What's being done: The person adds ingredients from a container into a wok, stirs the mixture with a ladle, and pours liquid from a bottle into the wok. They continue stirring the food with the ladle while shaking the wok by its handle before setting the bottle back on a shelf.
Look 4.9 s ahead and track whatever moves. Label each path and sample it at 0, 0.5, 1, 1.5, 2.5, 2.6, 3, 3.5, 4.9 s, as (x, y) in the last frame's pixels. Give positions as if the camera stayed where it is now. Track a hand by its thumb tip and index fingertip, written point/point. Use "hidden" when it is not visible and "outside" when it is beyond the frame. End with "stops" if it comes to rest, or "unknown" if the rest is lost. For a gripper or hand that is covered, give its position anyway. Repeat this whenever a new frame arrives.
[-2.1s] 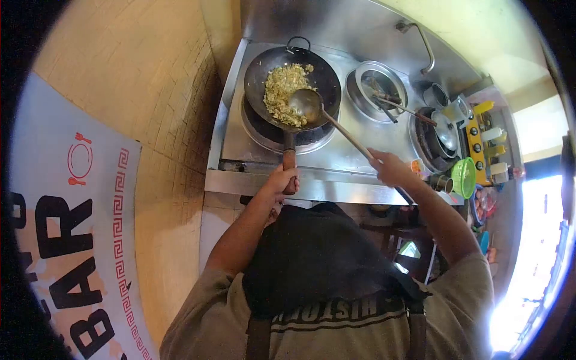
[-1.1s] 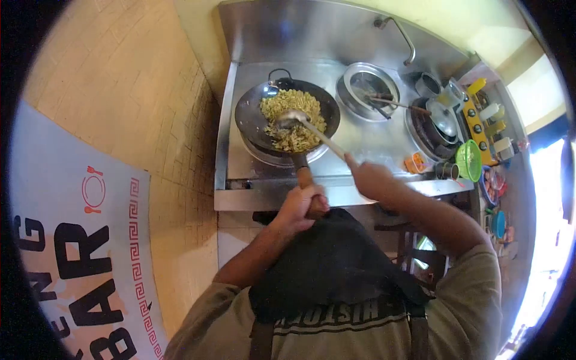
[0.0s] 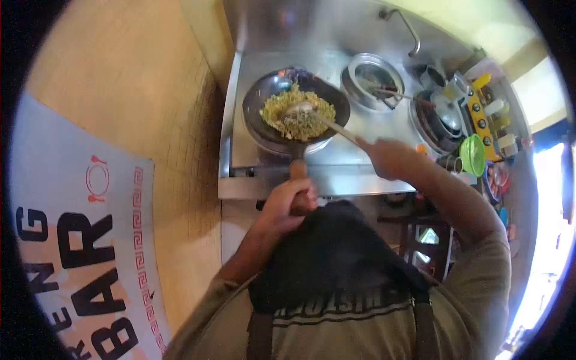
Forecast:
black wok with wooden handle: (296, 108) (287, 100) (286, 94) (290, 91) (286, 100) stops
long-handled metal ladle: (337, 129) (363, 95) (344, 103) (313, 101) (356, 119) (344, 114) (320, 123) (315, 113) (311, 136)
left hand: (309, 219)/(306, 219) (294, 166)/(296, 163) (296, 171)/(297, 167) (295, 170)/(296, 166) (300, 167)/(299, 170) (298, 168)/(297, 169) (294, 170)/(293, 167) (294, 171)/(293, 168) (294, 165)/(293, 171)
right hand: (373, 175)/(360, 156) (412, 119)/(393, 101) (357, 128)/(356, 111) (336, 124)/(330, 107) (390, 142)/(374, 122) (370, 136)/(362, 119) (331, 141)/(328, 125) (327, 131)/(326, 117) (340, 168)/(329, 145)

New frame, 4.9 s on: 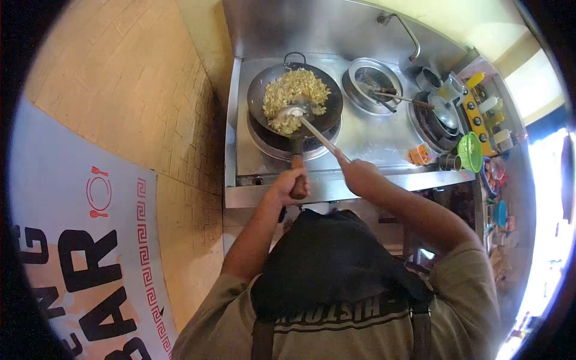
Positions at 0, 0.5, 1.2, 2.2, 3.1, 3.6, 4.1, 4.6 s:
black wok with wooden handle: (294, 102) (299, 105) (309, 118) (294, 100) (298, 105) (294, 99) stops
long-handled metal ladle: (324, 141) (308, 115) (356, 155) (330, 125) (370, 107) (343, 113) (338, 131) (337, 118)
left hand: (306, 171)/(305, 177) (320, 172)/(318, 176) (320, 208)/(320, 213) (309, 179)/(308, 175) (318, 171)/(317, 174) (313, 175)/(311, 176) (310, 175)/(309, 176) (306, 170)/(306, 175)
right hand: (353, 172)/(342, 149) (328, 142)/(321, 120) (397, 193)/(382, 168) (338, 137)/(334, 123) (409, 123)/(390, 107) (354, 131)/(351, 119) (356, 151)/(353, 141) (361, 143)/(354, 124)

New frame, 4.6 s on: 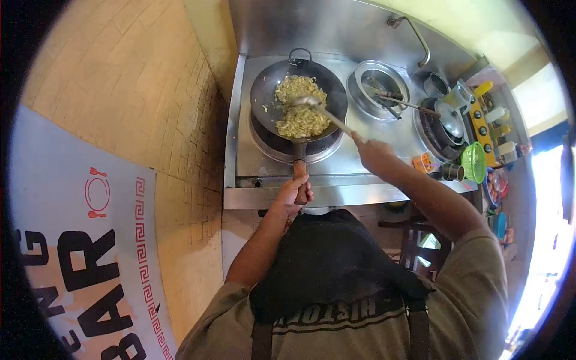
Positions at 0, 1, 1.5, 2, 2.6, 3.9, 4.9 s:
black wok with wooden handle: (299, 102) (305, 127) (301, 127) (302, 123) (296, 106) (303, 111) (304, 114)
long-handled metal ladle: (340, 124) (353, 162) (340, 154) (356, 141) (356, 133) (342, 138) (362, 131)
left hand: (306, 176)/(306, 181) (313, 217)/(312, 226) (319, 206)/(321, 215) (311, 198)/(313, 199) (306, 184)/(308, 176) (322, 184)/(321, 186) (335, 190)/(333, 195)
right hand: (364, 151)/(358, 132) (389, 197)/(381, 173) (375, 208)/(364, 179) (390, 177)/(380, 153) (383, 161)/(378, 139) (367, 161)/(359, 140) (403, 154)/(387, 134)

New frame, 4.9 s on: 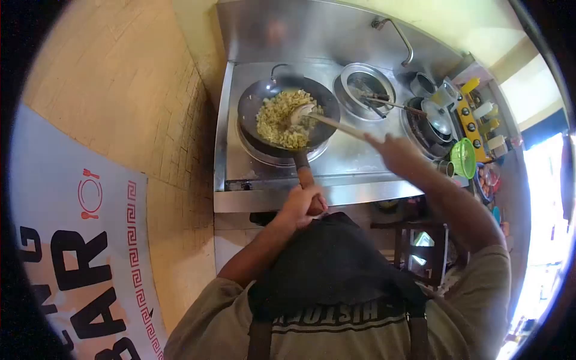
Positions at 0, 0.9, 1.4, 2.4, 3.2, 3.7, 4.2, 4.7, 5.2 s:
black wok with wooden handle: (289, 114) (282, 106) (285, 106) (285, 106) (287, 107) (295, 127) (294, 128) (292, 125) (292, 120)
long-handled metal ladle: (347, 129) (321, 132) (329, 135) (334, 138) (332, 146) (339, 161) (340, 158) (341, 158) (339, 139)
left hand: (321, 187)/(320, 192) (303, 181)/(301, 180) (300, 176)/(300, 180) (332, 110)/(339, 115) (303, 173)/(304, 177) (314, 206)/(313, 214) (299, 211)/(299, 225) (305, 190)/(303, 203) (306, 198)/(305, 203)
right hand: (388, 149)/(371, 130) (331, 148)/(327, 141) (359, 160)/(352, 143) (350, 177)/(348, 149) (362, 177)/(354, 156) (378, 197)/(371, 167) (374, 201)/(360, 178) (377, 189)/(364, 160) (379, 171)/(366, 155)

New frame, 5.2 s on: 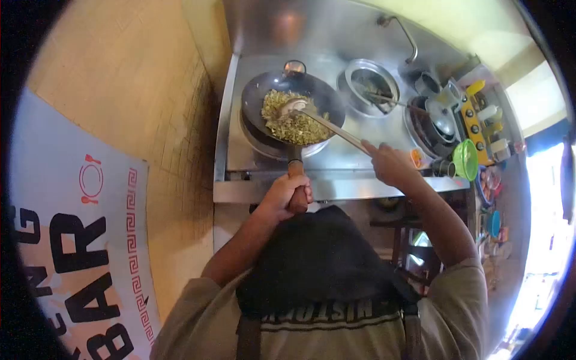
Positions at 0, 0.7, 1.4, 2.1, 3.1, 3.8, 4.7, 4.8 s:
black wok with wooden handle: (292, 110) (286, 95) (287, 95) (281, 93) (282, 92) (285, 92) stops
long-handled metal ladle: (339, 131) (346, 115) (320, 104) (334, 114) (317, 115) (316, 118) (326, 122) (319, 112)
left hand: (304, 188)/(303, 194) (293, 169)/(292, 164) (294, 168)/(294, 165) (287, 205)/(299, 212) (279, 178)/(297, 178) (295, 173)/(301, 172) (295, 168)/(300, 173) (297, 167)/(301, 172)
right hand: (378, 165)/(366, 148) (356, 140)/(355, 124) (343, 133)/(339, 116) (351, 133)/(349, 127) (338, 126)/(333, 128) (335, 132)/(332, 130) (349, 150)/(347, 133) (337, 144)/(336, 128)

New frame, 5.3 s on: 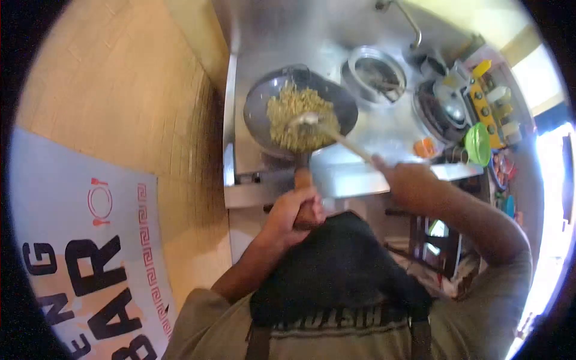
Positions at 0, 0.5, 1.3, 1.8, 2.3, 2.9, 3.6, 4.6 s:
black wok with wooden handle: (301, 112) (291, 101) (291, 98) (292, 96) (294, 99) (299, 101) (296, 94) (296, 94)
long-handled metal ladle: (348, 144) (363, 121) (332, 91) (329, 116) (378, 109) (341, 132) (353, 117) (353, 117)
left hand: (312, 203)/(312, 207) (305, 171)/(304, 174) (308, 174)/(307, 169) (308, 173)/(308, 169) (319, 171)/(317, 169) (318, 185)/(329, 182) (434, 160)/(428, 165) (471, 164)/(464, 160)
right hand: (395, 192)/(378, 165) (411, 154)/(392, 131) (354, 127)/(351, 108) (353, 142)/(346, 124) (420, 123)/(401, 110) (350, 155)/(349, 151) (528, 147)/(530, 151) (534, 152)/(532, 152)

